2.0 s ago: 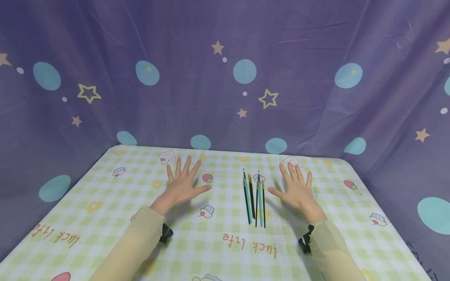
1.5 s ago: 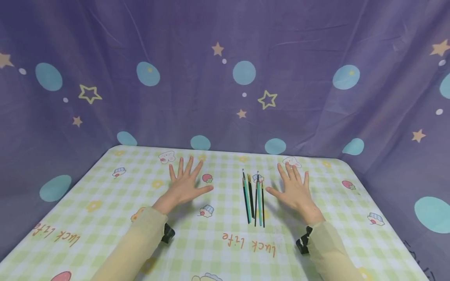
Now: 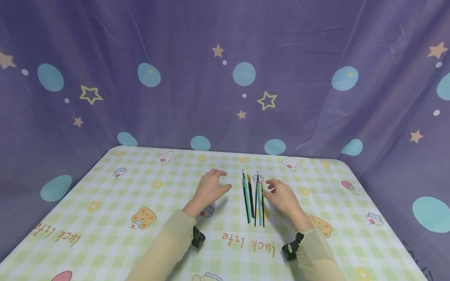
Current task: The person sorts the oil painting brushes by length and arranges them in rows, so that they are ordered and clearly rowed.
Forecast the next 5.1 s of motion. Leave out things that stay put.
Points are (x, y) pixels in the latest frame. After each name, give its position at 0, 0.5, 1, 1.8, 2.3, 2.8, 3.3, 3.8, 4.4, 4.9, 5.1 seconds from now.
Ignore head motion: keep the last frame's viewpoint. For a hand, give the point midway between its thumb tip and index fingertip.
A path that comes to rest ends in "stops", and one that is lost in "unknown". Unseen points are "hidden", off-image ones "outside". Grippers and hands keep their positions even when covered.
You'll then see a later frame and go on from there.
thin black paintbrush: (246, 201) (246, 201) (246, 201) (245, 201) (245, 201) (244, 200) (242, 199) (241, 199) (238, 198) (227, 193) (218, 190)
left hand: (223, 179) (229, 185) (236, 190) (238, 192) (237, 192) (238, 192) (238, 193) (238, 194) (234, 189) (225, 184) (216, 180)
right hand: (259, 186) (260, 191) (259, 194) (257, 196) stops

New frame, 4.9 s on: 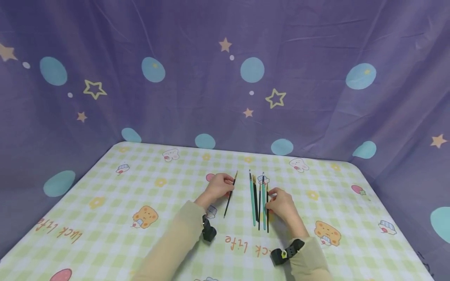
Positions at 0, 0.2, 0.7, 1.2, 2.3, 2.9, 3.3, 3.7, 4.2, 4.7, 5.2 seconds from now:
thin black paintbrush: (231, 194) (222, 190) (204, 184) (193, 178) (190, 177) stops
left hand: (229, 184) (220, 180) (203, 175) (191, 171) (188, 170) (187, 170) (185, 169) (199, 169) (225, 177) (245, 185) (248, 189)

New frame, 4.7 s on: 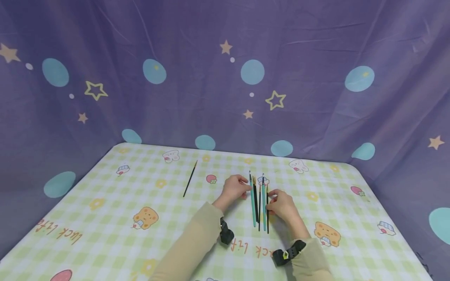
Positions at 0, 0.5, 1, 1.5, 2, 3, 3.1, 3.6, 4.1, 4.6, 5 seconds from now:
long teal paintbrush: (252, 198) (253, 199) (253, 198) (253, 199) (249, 200) (228, 204) (225, 204) (212, 212) (196, 224) (175, 235) (168, 240)
left hand: (245, 186) (248, 190) (249, 192) (248, 192) (245, 191) (226, 193) (224, 194) (210, 202) (194, 212) (175, 221) (168, 226)

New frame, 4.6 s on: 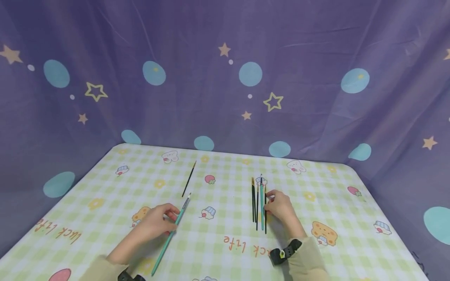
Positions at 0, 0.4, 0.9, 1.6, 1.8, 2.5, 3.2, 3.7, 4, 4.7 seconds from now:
left hand: (174, 220) (167, 225) (167, 226) (172, 220) (186, 214) (217, 206) (243, 201) (247, 194) stops

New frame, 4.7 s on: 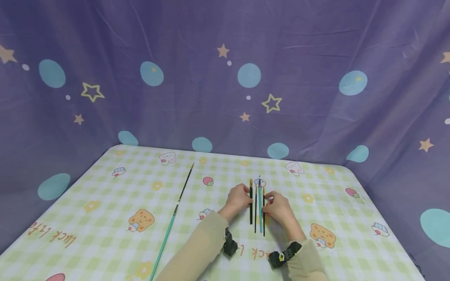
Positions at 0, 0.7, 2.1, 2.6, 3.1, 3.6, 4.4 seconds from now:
short black paintbrush: (250, 202) (252, 201) (251, 202) (245, 201) (227, 193) (202, 187) (192, 181)
left hand: (246, 197) (247, 197) (247, 198) (242, 196) (224, 188) (199, 181) (187, 176)

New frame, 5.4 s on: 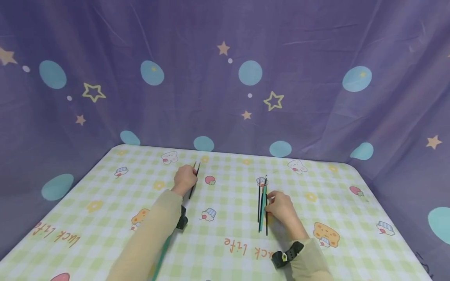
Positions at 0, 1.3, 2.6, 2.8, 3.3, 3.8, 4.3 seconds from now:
left hand: (189, 176) (226, 187) (252, 196) stops

